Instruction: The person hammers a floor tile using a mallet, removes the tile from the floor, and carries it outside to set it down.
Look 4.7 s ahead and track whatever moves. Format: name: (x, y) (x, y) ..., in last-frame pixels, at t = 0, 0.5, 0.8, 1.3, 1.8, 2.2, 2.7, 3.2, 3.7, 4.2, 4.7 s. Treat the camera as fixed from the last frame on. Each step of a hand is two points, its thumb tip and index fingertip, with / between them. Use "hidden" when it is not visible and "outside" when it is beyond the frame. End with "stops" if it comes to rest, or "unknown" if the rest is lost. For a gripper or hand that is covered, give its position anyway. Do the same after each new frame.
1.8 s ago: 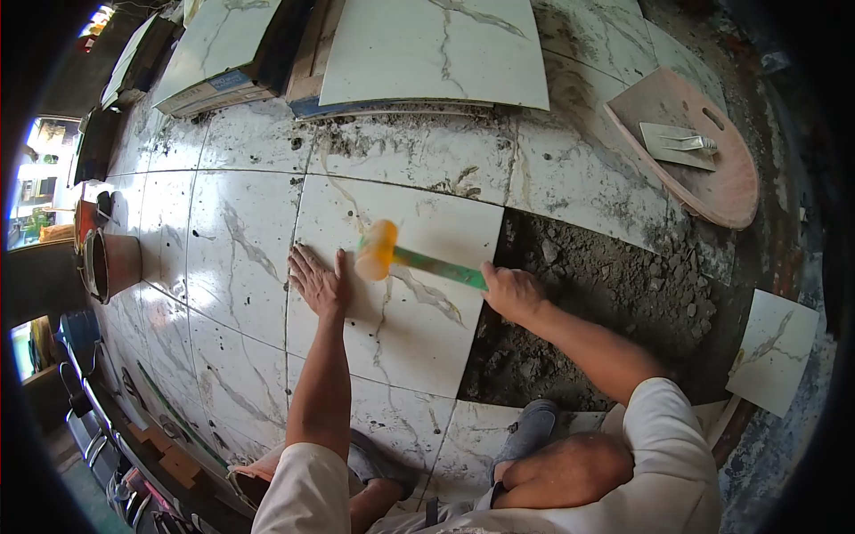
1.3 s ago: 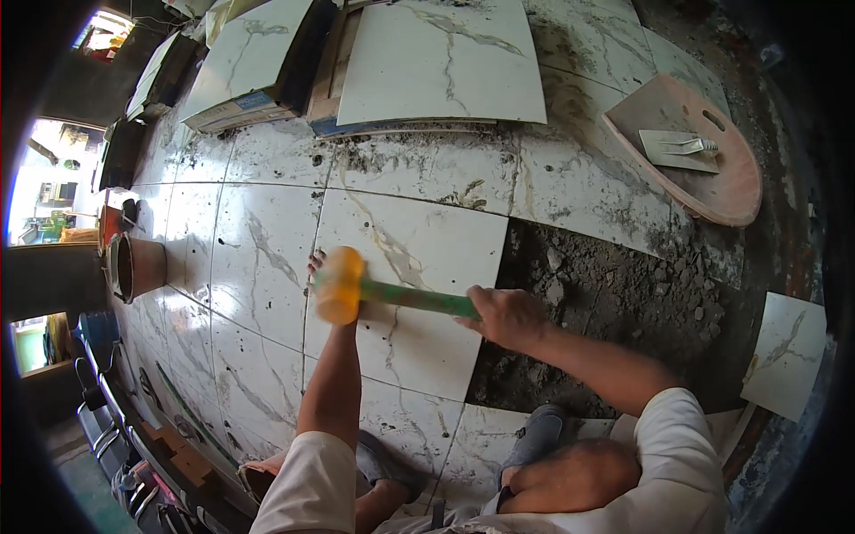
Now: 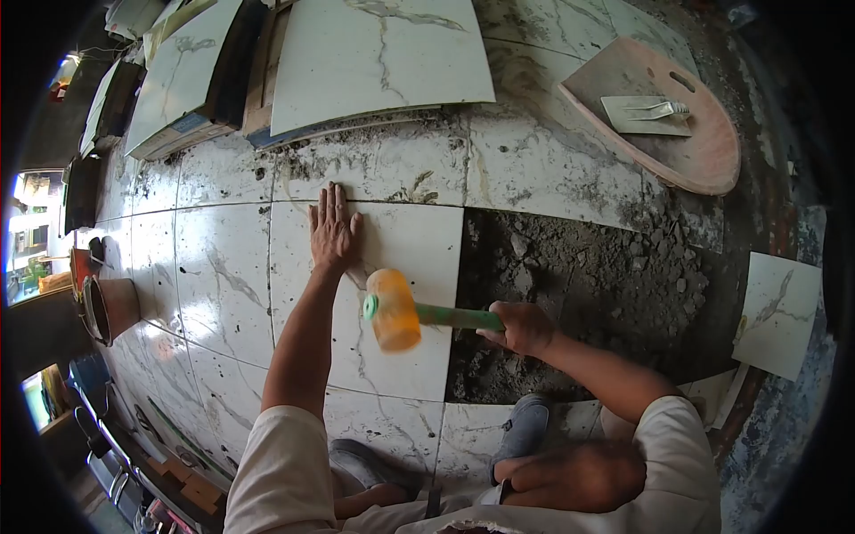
orange rubber mallet with green handle: (423, 315) (392, 318) (312, 294) (323, 251) (289, 243) (313, 240) (307, 240) (316, 259) (335, 267) (368, 312) (439, 270)
left hand: (357, 214)/(336, 186) (311, 264)/(277, 248) (292, 280)/(277, 262) unknown
right hand: (478, 335)/(495, 317) (436, 342)/(452, 320) (375, 328)/(390, 308) (374, 277)/(390, 260) (338, 294)/(358, 276) (338, 305)/(362, 294) (351, 305)/(374, 295) (362, 312)/(384, 300) (391, 299)/(411, 282) (417, 328)/(435, 307) (486, 307)/(505, 288)

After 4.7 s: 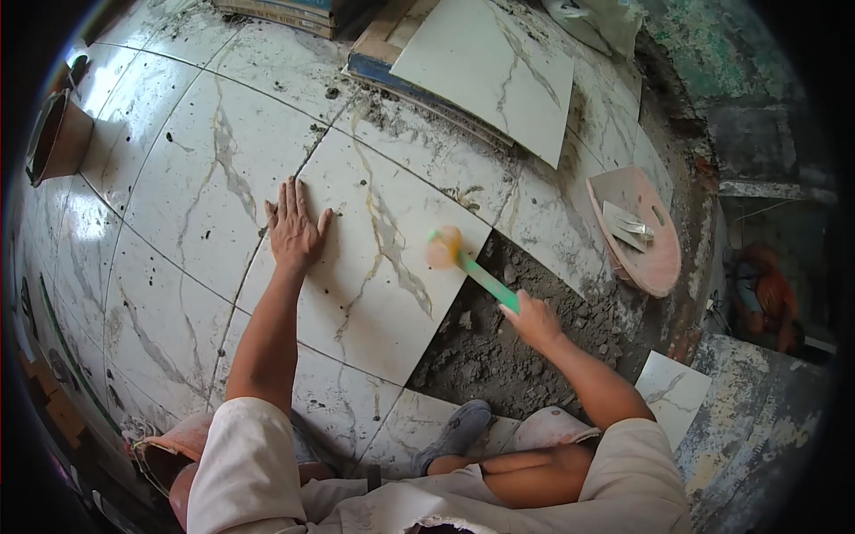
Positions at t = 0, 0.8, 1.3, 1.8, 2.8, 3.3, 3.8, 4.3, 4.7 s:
orange rubber mallet with green handle: (470, 267) (444, 255) (417, 367) (448, 281) (424, 390) (430, 309) (428, 318) (405, 364) (389, 330)
right hand: (502, 309)/(519, 300) (486, 310)/(503, 301) (467, 378)/(483, 361) (485, 324)/(502, 313) (477, 351)/(487, 336) (481, 342)/(491, 327) (482, 341)/(492, 328) (472, 342)/(482, 326) (454, 345)/(461, 321)

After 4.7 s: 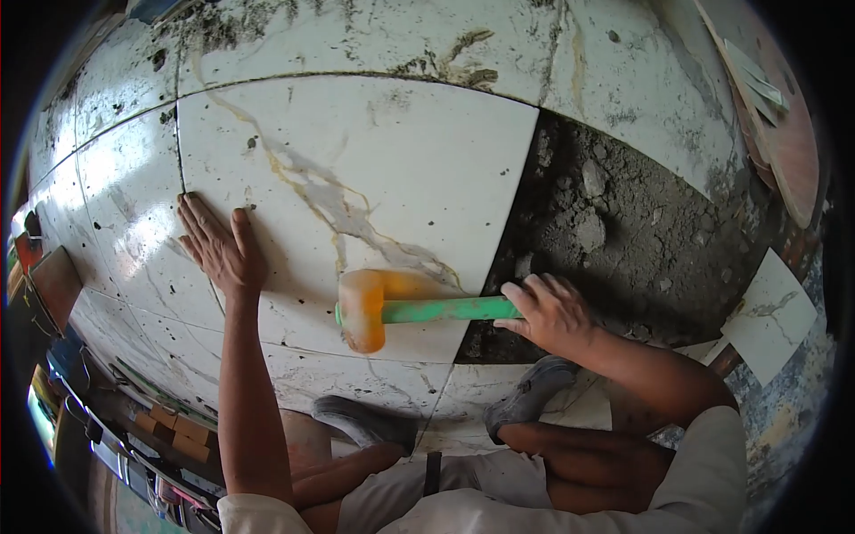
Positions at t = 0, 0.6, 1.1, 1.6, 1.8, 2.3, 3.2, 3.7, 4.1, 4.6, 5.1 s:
orange rubber mallet with green handle: (407, 311) (394, 314) (394, 314) (394, 314) (394, 314) (394, 314) (401, 299) (287, 187) (264, 198) (232, 273) (297, 354)
right hand: (505, 325)/(513, 287) (451, 273)/(452, 201) (453, 254)/(456, 181) (421, 252)/(415, 186) (418, 231)/(412, 163) (386, 232)/(378, 170) (434, 318)/(441, 291) (334, 266)/(374, 243) (311, 258)/(346, 231) (293, 367)/(327, 335) (324, 419)/(336, 401)

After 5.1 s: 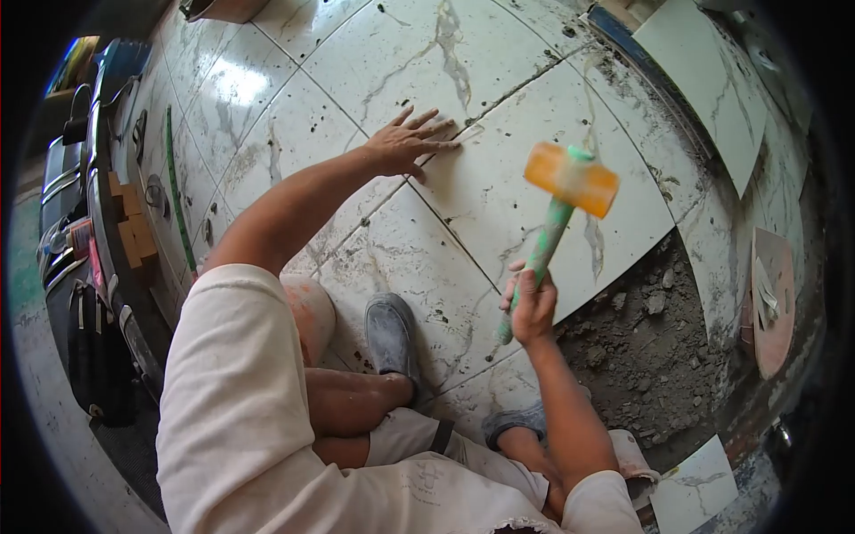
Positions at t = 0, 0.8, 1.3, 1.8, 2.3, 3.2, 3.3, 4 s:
orange rubber mallet with green handle: (560, 214) (490, 202) (501, 224) (508, 213) (487, 189) (543, 241) (517, 249) (546, 219)
right hand: (522, 269)/(511, 274) (482, 257)/(493, 266) (476, 268)/(488, 276) (468, 263)/(478, 269) (469, 252)/(482, 261) (514, 283)/(526, 290) (516, 291)/(529, 297) (522, 284)/(526, 290)

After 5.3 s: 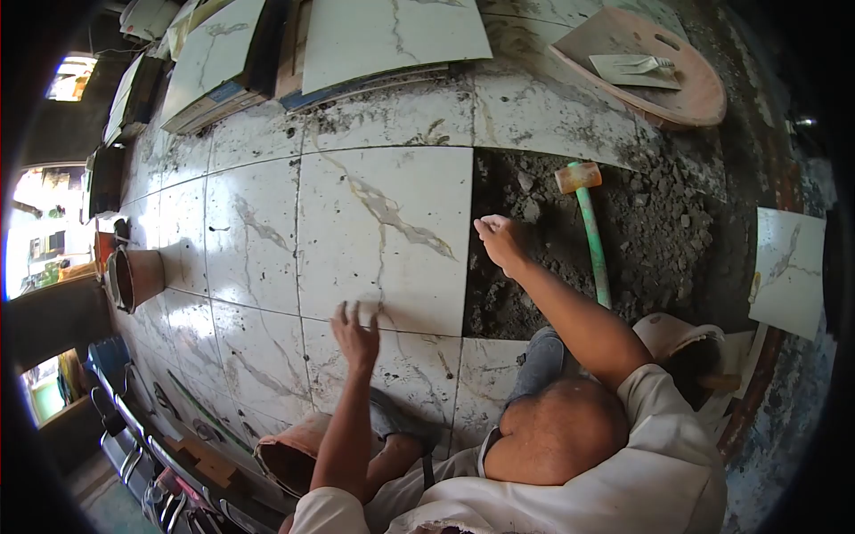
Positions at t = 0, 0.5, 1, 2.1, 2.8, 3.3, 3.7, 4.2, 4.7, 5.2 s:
white marble-patterned floor tile: (383, 240) (382, 234) (382, 229) (384, 231) (382, 241) (296, 254) (275, 285) (291, 240) (301, 240) (193, 337)
left hand: (376, 316)/(358, 303) (466, 335)/(467, 327) (471, 329)/(468, 326) (479, 325)/(475, 320) (461, 344)/(456, 340) (297, 357)/(320, 362) (289, 370)/(303, 361) (287, 365)/(296, 357) (275, 354)/(286, 357) (189, 505)/(219, 528)
right hand: (475, 223)/(479, 226) (460, 214)/(469, 220) (456, 214)/(467, 225) (459, 213)/(472, 223) (437, 207)/(455, 212) (333, 205)/(355, 195) (303, 182)/(326, 178) (273, 77)/(316, 85) (275, 80)/(299, 72) outside

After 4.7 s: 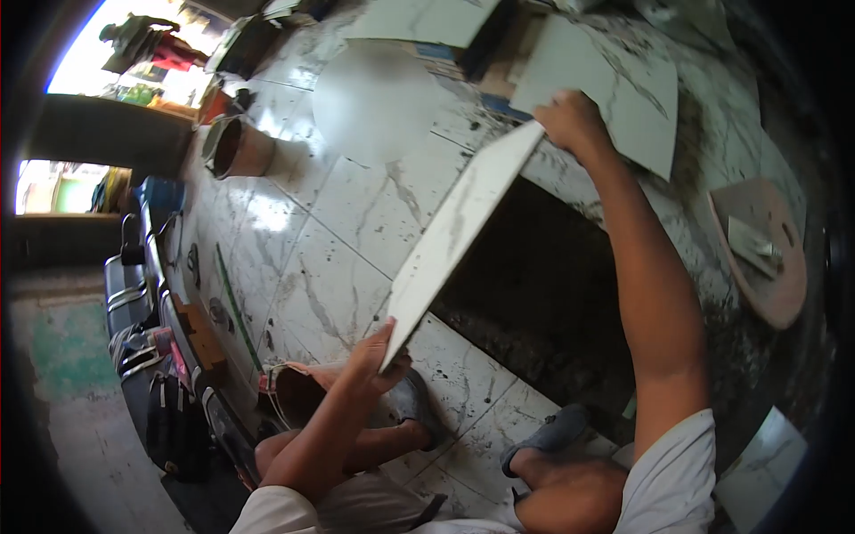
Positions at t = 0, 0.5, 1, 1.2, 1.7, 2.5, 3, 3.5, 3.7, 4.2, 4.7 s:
white marble-patterned floor tile: (454, 234) (385, 329) hidden hidden (44, 210) (71, 166) (94, 122) (118, 93) (126, 83) (141, 65) (156, 53)
left hand: (389, 318)/(399, 327) (269, 433)/(289, 462) unknown
right hand: (536, 109)/(553, 113) (686, 91)/(715, 111) unknown

